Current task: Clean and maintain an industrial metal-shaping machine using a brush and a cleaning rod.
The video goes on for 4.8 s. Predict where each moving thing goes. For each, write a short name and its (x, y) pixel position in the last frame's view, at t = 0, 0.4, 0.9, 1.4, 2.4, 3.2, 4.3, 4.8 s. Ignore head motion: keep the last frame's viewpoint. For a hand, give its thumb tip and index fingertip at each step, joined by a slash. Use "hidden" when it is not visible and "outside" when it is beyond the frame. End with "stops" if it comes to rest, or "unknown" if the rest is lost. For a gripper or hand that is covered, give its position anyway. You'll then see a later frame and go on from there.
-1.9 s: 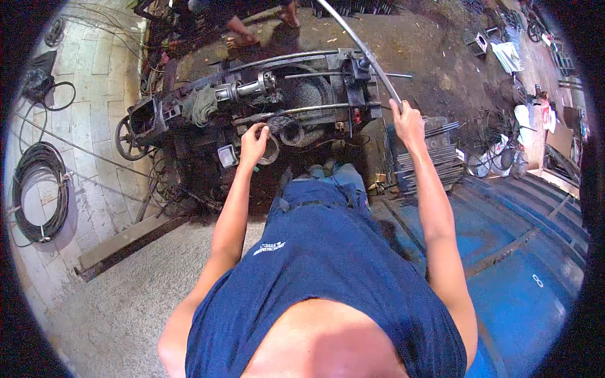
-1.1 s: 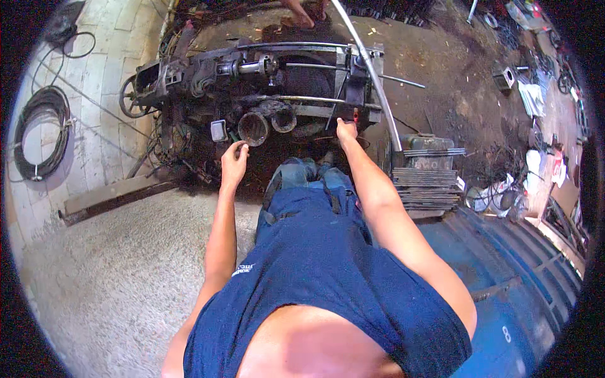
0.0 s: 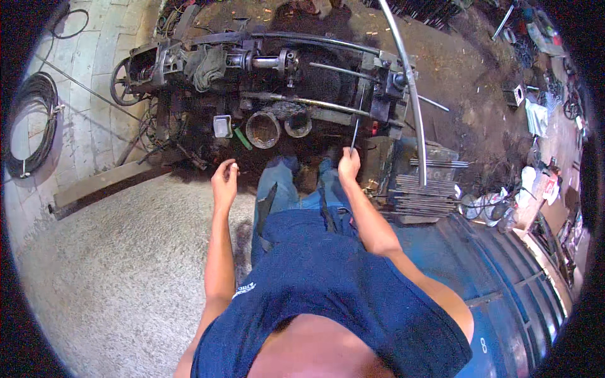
thin metal cleaning rod: (357, 125) (335, 153) (179, 80) (133, 99) (109, 100) (127, 98) (368, 126) (366, 128)
left hand: (235, 163)/(235, 160) (242, 119)/(238, 111) (162, 86)/(158, 78) (130, 62)/(128, 65) (128, 64)/(129, 70) (137, 54)/(133, 44) (255, 143)/(252, 125) (246, 155)/(241, 146)
right hand: (348, 146)/(346, 151) (348, 177)/(350, 182) (198, 80)/(213, 90) (159, 100)/(154, 109) (136, 98)/(129, 103) (158, 116)/(162, 125) (361, 133)/(367, 131) (368, 130)/(374, 129)

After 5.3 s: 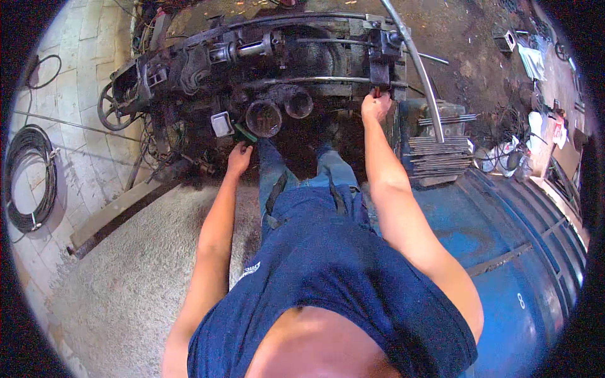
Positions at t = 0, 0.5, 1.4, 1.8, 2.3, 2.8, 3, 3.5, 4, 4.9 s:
small wooden-handled brush: (377, 92) (375, 113) (308, 71) (309, 73) (380, 116) (380, 101) stops
left hand: (251, 145)/(243, 141) (248, 157)/(241, 152) (245, 157)/(235, 151) (248, 154)/(240, 148) (247, 148)/(239, 143) (232, 135)/(242, 134) (212, 144)/(222, 140) (199, 66)/(202, 60) (236, 28)/(237, 21) (231, 28)/(229, 20)
right hand: (375, 90)/(383, 95) (371, 119)/(367, 120) (309, 74)/(312, 84) (313, 79)/(318, 89) (379, 125)/(376, 132) (394, 110)/(385, 107) (404, 117)/(402, 118) (432, 38)/(411, 28) (415, 22)/(392, 23) (394, 27)/(386, 26)

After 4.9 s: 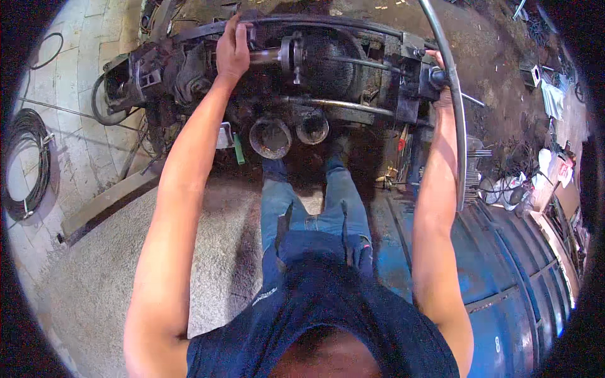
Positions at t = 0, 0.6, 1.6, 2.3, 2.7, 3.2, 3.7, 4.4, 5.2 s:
small wooden-handled brush: (403, 140) (403, 140) (403, 140) (403, 140) (403, 140) (406, 123) (401, 140) (342, 88) (323, 111)
long silver clamp handle bar: (452, 74) (452, 74) (452, 74) (436, 46) (435, 54) (440, 87) stops
left hand: (241, 25)/(241, 15) (241, 26)/(242, 16) (247, 22)/(239, 11) (245, 144)/(230, 136) (249, 143)/(239, 133) (249, 151)/(243, 139) (250, 150)/(242, 139) (252, 149)/(246, 138) (254, 149)/(248, 138)
right hand: (440, 56)/(429, 52) (439, 61)/(425, 52) (463, 71)/(448, 57) (443, 56)/(459, 48) (419, 69)/(434, 58) (398, 126)/(408, 128) (395, 150)/(389, 151) (337, 93)/(342, 94) (326, 122)/(331, 118)

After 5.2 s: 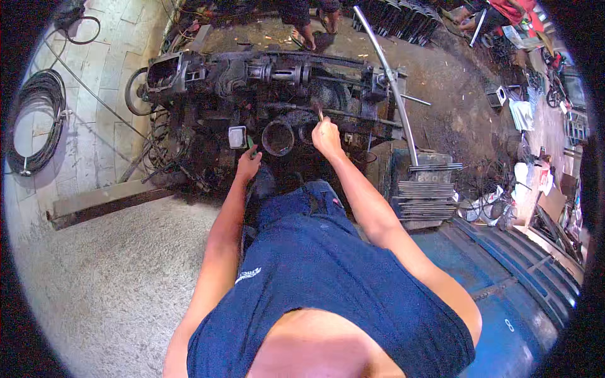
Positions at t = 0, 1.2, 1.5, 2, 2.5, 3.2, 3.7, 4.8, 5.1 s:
small wooden-handled brush: (320, 112) (318, 113) (322, 80) (322, 84) (320, 72) (368, 147) (374, 127) (383, 132) (383, 132)
long silver clamp handle bar: (392, 80) (392, 80) (392, 80) (392, 80) (392, 80) (392, 80) (392, 80) (379, 65) (375, 60)
right hand: (321, 123)/(324, 123) (318, 124)/(322, 120) (319, 100)/(325, 95) (320, 101)/(323, 99) (318, 92)/(325, 87) (367, 162)/(366, 158) (374, 132)/(374, 133) (374, 58)/(385, 55) (370, 58)/(378, 58)

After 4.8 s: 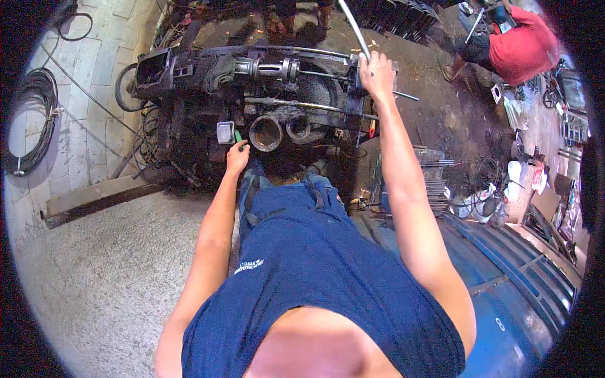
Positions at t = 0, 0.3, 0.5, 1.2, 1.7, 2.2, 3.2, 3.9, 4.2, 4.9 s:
long silver clamp handle bar: (369, 60) (365, 56) (368, 55) (368, 56) (368, 57) (368, 58) (366, 58) (366, 58) (365, 58) (373, 77)
right hand: (363, 54)/(374, 51) (359, 54)/(368, 53) (361, 54)/(369, 54) (360, 52)/(368, 52) (360, 52)/(369, 52) (359, 52)/(367, 54) (358, 53)/(367, 54) (358, 53)/(365, 56) (356, 54)/(365, 55) (332, 103)/(335, 91)

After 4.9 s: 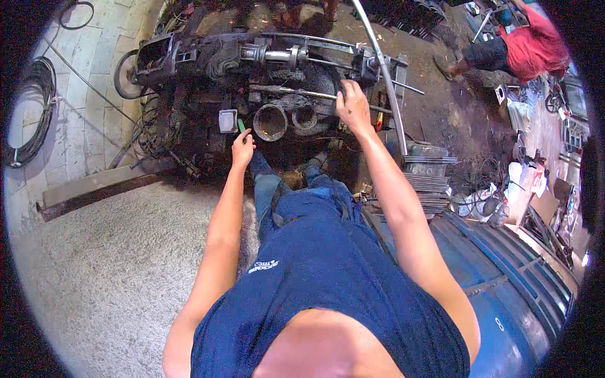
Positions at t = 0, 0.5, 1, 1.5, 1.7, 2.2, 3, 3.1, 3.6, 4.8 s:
dirty grey rag: (223, 59) (223, 59) (223, 59) (223, 59) (223, 59) (223, 59) (222, 49) (223, 47) (302, 46) (294, 59)
long silver clamp handle bar: (384, 68) (384, 68) (374, 49) (375, 48) (376, 49) (378, 51) (377, 49) stops
left hand: (250, 135)/(250, 130) (249, 135)/(250, 129) (245, 133)/(241, 129) (247, 131)/(247, 134) (247, 132)/(248, 136) (250, 141)/(250, 141) (221, 73)/(221, 50) (219, 73)/(220, 58) (290, 65)/(293, 47) (280, 76)/(287, 51)
right hand: (341, 93)/(344, 80) (351, 83)/(369, 66) (355, 54)/(364, 41) (367, 45)/(376, 42) (368, 46)/(377, 44) (370, 46)/(379, 44) (369, 46)/(377, 44) (369, 46)/(377, 44) (368, 46)/(374, 47) (368, 46)/(374, 49)

